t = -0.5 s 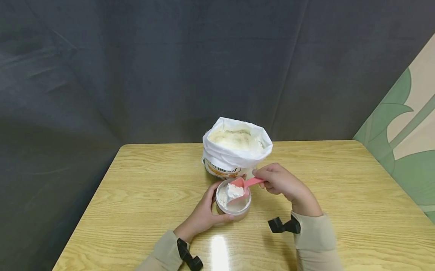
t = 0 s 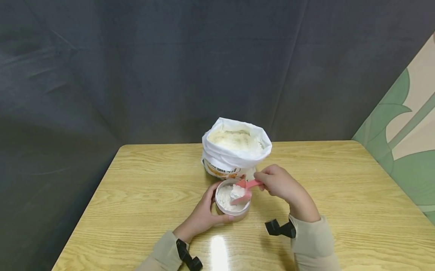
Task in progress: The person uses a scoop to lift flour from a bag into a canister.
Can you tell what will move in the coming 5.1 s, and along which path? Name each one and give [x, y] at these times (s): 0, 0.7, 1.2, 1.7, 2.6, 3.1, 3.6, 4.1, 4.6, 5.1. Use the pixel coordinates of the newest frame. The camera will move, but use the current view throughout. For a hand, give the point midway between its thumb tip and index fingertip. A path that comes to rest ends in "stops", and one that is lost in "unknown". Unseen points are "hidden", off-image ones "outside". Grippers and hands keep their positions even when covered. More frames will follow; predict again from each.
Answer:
pink plastic scoop: [245, 188] [244, 188] [243, 188] [244, 186] [251, 184] [251, 183] [250, 183] [251, 178] [253, 171] [259, 158]
right hand: [262, 182] [260, 182] [257, 180] [262, 181] [270, 179] [273, 178] [271, 180] [275, 175] [279, 169] [290, 160]

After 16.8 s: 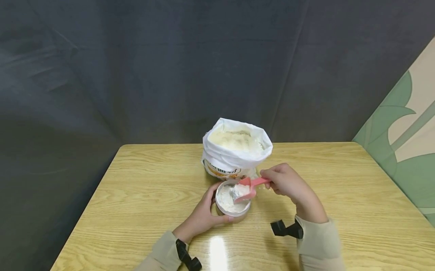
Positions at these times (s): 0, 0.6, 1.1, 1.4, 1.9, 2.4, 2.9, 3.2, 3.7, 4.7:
pink plastic scoop: [249, 187] [248, 186] [245, 186] [244, 186] [246, 188] [252, 186] [255, 185] [255, 184] [256, 181] [260, 169]
right hand: [268, 180] [266, 179] [260, 180] [261, 181] [263, 183] [271, 182] [275, 180] [275, 180] [280, 177] [289, 169]

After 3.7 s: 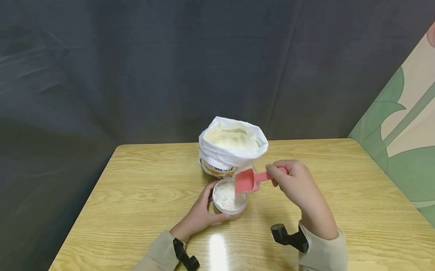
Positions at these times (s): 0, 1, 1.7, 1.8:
pink plastic scoop: [252, 179] [255, 167] [260, 144] [261, 141]
right hand: [276, 174] [284, 166] [288, 150] [287, 146]

